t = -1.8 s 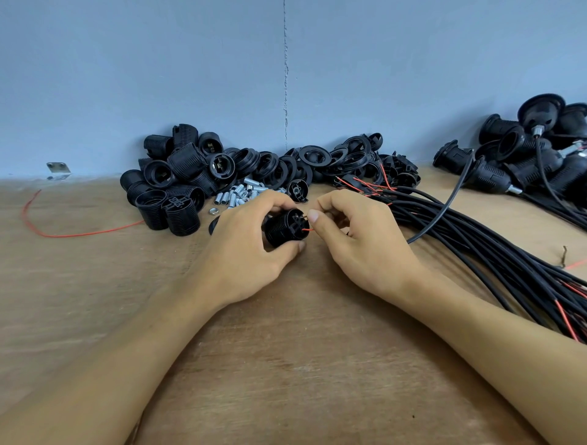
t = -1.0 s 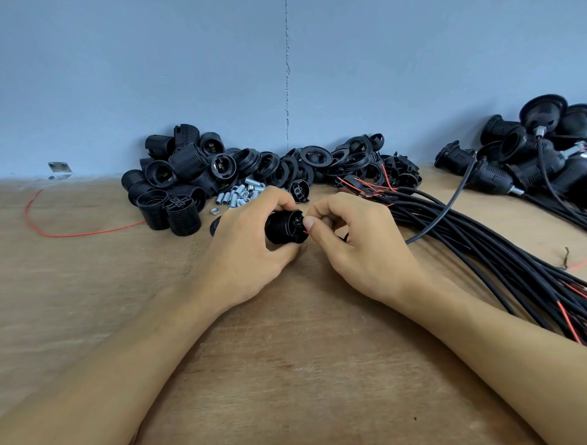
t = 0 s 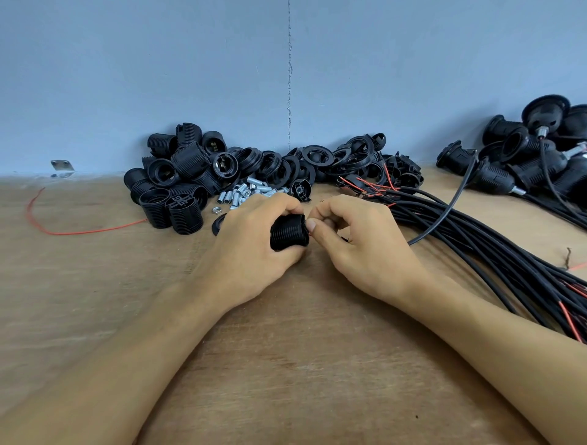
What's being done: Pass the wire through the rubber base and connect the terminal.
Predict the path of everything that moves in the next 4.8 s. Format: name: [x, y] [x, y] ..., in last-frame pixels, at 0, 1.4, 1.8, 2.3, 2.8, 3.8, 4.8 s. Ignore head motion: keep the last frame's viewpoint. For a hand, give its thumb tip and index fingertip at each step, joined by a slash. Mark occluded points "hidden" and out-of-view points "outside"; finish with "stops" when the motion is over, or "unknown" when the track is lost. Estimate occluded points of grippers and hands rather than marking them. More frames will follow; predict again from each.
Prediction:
right hand: [311, 223]/[311, 229] [313, 218]/[314, 229] [312, 222]/[313, 230] [309, 221]/[317, 236] [316, 224]/[314, 230] [312, 221]/[311, 230] [315, 218]/[319, 213]

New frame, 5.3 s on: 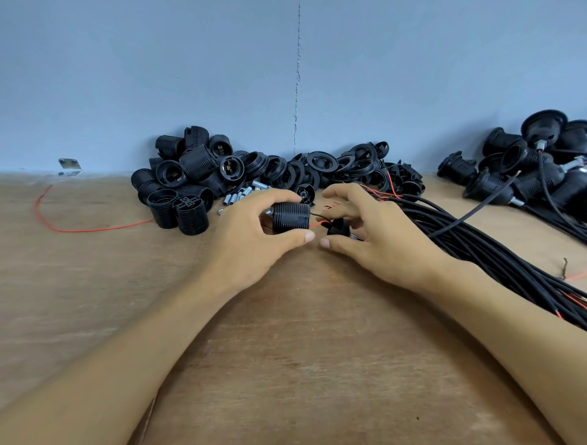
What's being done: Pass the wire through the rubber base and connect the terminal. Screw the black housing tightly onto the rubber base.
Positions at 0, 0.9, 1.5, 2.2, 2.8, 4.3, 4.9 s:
black threaded socket housing: [291, 217] [301, 228] [287, 219] [305, 210] [301, 211] [308, 218] [324, 206]
black base cap with metal stem: [338, 228] [332, 241] [303, 213] [329, 202] [328, 202] [333, 211] [347, 198]
black two-wire cable: [477, 209] [463, 209] [431, 200] [399, 191] [399, 187] [393, 188] [408, 186]
left hand: [313, 232]/[302, 199] [340, 238]/[326, 219] [305, 203]/[304, 204] [296, 209]/[305, 196] [293, 212]/[305, 199] [325, 233]/[307, 199] [265, 221]/[251, 216]
right hand: [321, 242]/[324, 196] [305, 257]/[313, 176] [317, 211]/[320, 179] [335, 197]/[322, 193] [337, 194]/[323, 191] [321, 215]/[315, 198] [333, 206]/[337, 180]

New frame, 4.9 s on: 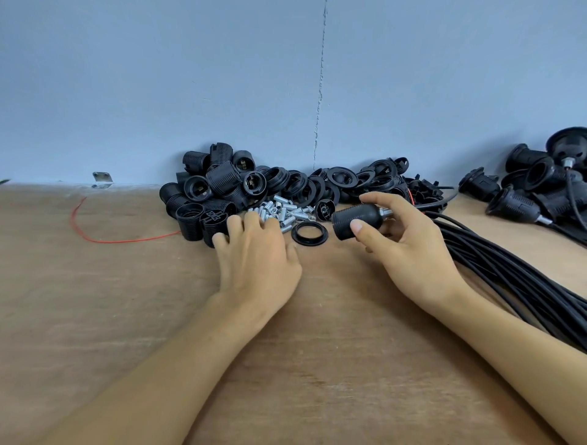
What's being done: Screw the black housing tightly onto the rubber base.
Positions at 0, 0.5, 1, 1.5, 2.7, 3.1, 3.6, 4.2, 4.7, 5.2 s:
black threaded socket housing: [347, 223] [345, 226] [342, 228] [354, 228] [347, 230] [347, 230] [321, 242] [357, 206] [355, 211] [331, 223]
black base cap with metal stem: [371, 216] [369, 219] [366, 220] [371, 222] [371, 223] [371, 222] [341, 236] [381, 205] [378, 209] [356, 219]
black two-wire cable: [433, 205] [441, 211] [439, 211] [433, 208] [434, 209] [432, 209] [446, 231] [505, 247] [505, 245] [480, 224]
black plastic shade ring: hidden hidden [280, 230] [342, 228] [322, 237] [298, 207] [296, 216] [387, 256] [312, 230] [310, 225]
left hand: [287, 236]/[274, 230] [286, 238]/[287, 224] [279, 232]/[280, 212] [333, 244]/[341, 229] [310, 215]/[316, 224] [291, 198]/[295, 200] [287, 200]/[292, 207] [367, 231]/[378, 248] [300, 209]/[308, 218] [298, 209]/[299, 219]
right hand: [356, 223]/[360, 197] [354, 226]/[355, 205] [353, 227]/[353, 207] [355, 226]/[344, 208] [354, 228]/[349, 208] [353, 226]/[348, 207] [319, 262]/[318, 218] [369, 204]/[367, 189] [365, 209]/[361, 193] [346, 223]/[345, 204]

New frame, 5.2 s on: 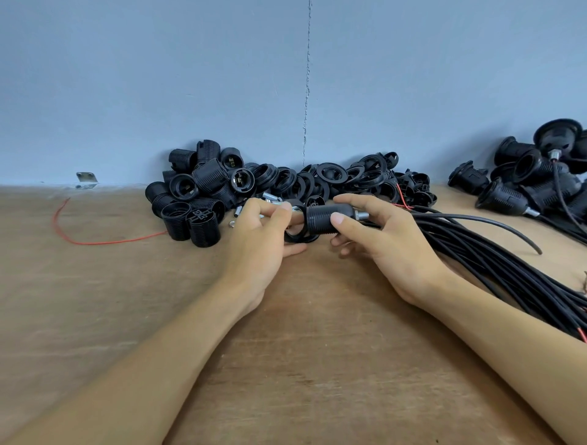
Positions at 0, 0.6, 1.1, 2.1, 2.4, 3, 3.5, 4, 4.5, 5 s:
black threaded socket housing: [320, 219] [316, 222] [322, 224] [319, 221] [324, 223] [325, 223] [325, 223] [325, 226] [333, 204] [341, 196]
black base cap with metal stem: [345, 215] [338, 216] [344, 221] [342, 215] [347, 222] [347, 221] [348, 222] [347, 219] [357, 201] [365, 194]
black two-wire cable: [468, 217] [451, 215] [456, 213] [471, 225] [491, 216] [449, 210] [436, 215] [435, 215] [446, 217] [455, 216]
black plastic shade ring: [298, 222] [298, 222] [305, 226] [303, 223] [307, 224] [307, 224] [308, 226] [313, 229] [320, 204] [327, 196]
left hand: [286, 206]/[287, 216] [305, 218]/[291, 222] [303, 227]/[298, 211] [300, 224]/[302, 203] [305, 228]/[307, 202] [306, 233]/[309, 201] [311, 239]/[312, 202] [306, 212]/[315, 203] [292, 191]/[313, 208] [286, 187]/[323, 204]
right hand: [334, 219]/[333, 200] [333, 224]/[328, 198] [341, 205]/[333, 210] [341, 217]/[332, 205] [344, 200]/[335, 224] [345, 200]/[336, 220] [343, 204]/[334, 213] [337, 220]/[334, 207] [346, 205]/[346, 188] [351, 203]/[358, 179]

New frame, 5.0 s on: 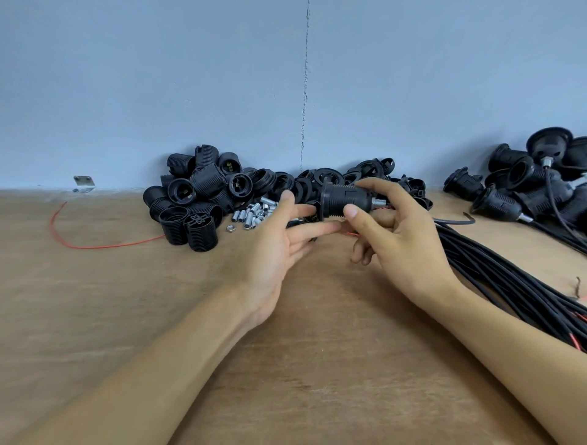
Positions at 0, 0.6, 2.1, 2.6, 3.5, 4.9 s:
black threaded socket housing: [338, 202] [318, 218] [350, 145] [385, 165] [435, 193] [435, 193]
black base cap with metal stem: [361, 200] [341, 216] [368, 150] [398, 173] [437, 205] [437, 205]
black two-wire cable: [449, 222] [426, 219] [458, 215] [496, 237] [543, 266] [543, 266]
black plastic shade ring: [324, 202] [304, 218] [339, 142] [379, 160] [435, 186] [435, 186]
black base cap with metal stem: [311, 210] [311, 210] [311, 210] [311, 210] [313, 211] [296, 251]
left hand: [284, 193]/[320, 209] [277, 177]/[316, 188] [306, 226]/[312, 226] [310, 236]/[320, 235] [260, 237]/[268, 232] [265, 242]/[275, 226]
right hand: [347, 208]/[354, 185] [332, 224]/[334, 197] [367, 168]/[374, 126] [445, 179]/[439, 173] [300, 212]/[310, 190] [316, 211]/[317, 208]

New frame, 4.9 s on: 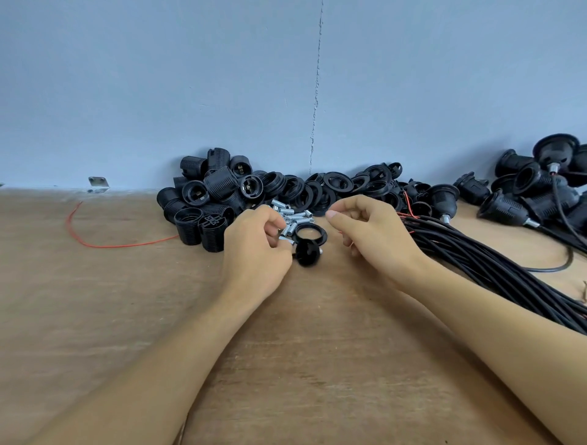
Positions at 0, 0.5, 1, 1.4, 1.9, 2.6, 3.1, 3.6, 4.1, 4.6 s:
black base cap with metal stem: [307, 252] [321, 249] [333, 245] [332, 246] [329, 245] [332, 248] [333, 239] [362, 251] stops
left hand: [277, 244]/[287, 228] [281, 244]/[295, 230] [276, 246]/[289, 232] [278, 234]/[286, 224] [273, 216]/[268, 214] [259, 232]/[272, 231] [327, 233]/[317, 237] [295, 236]/[295, 251] [277, 237]/[278, 238] [343, 263]/[341, 261]
right hand: [327, 214]/[328, 211] [295, 253]/[301, 243] [316, 255]/[322, 221] [315, 257]/[316, 232] [312, 256]/[313, 235] [315, 258]/[316, 236] [318, 248]/[331, 220] [376, 243]/[379, 227] [397, 241]/[393, 222] [381, 235]/[378, 232]

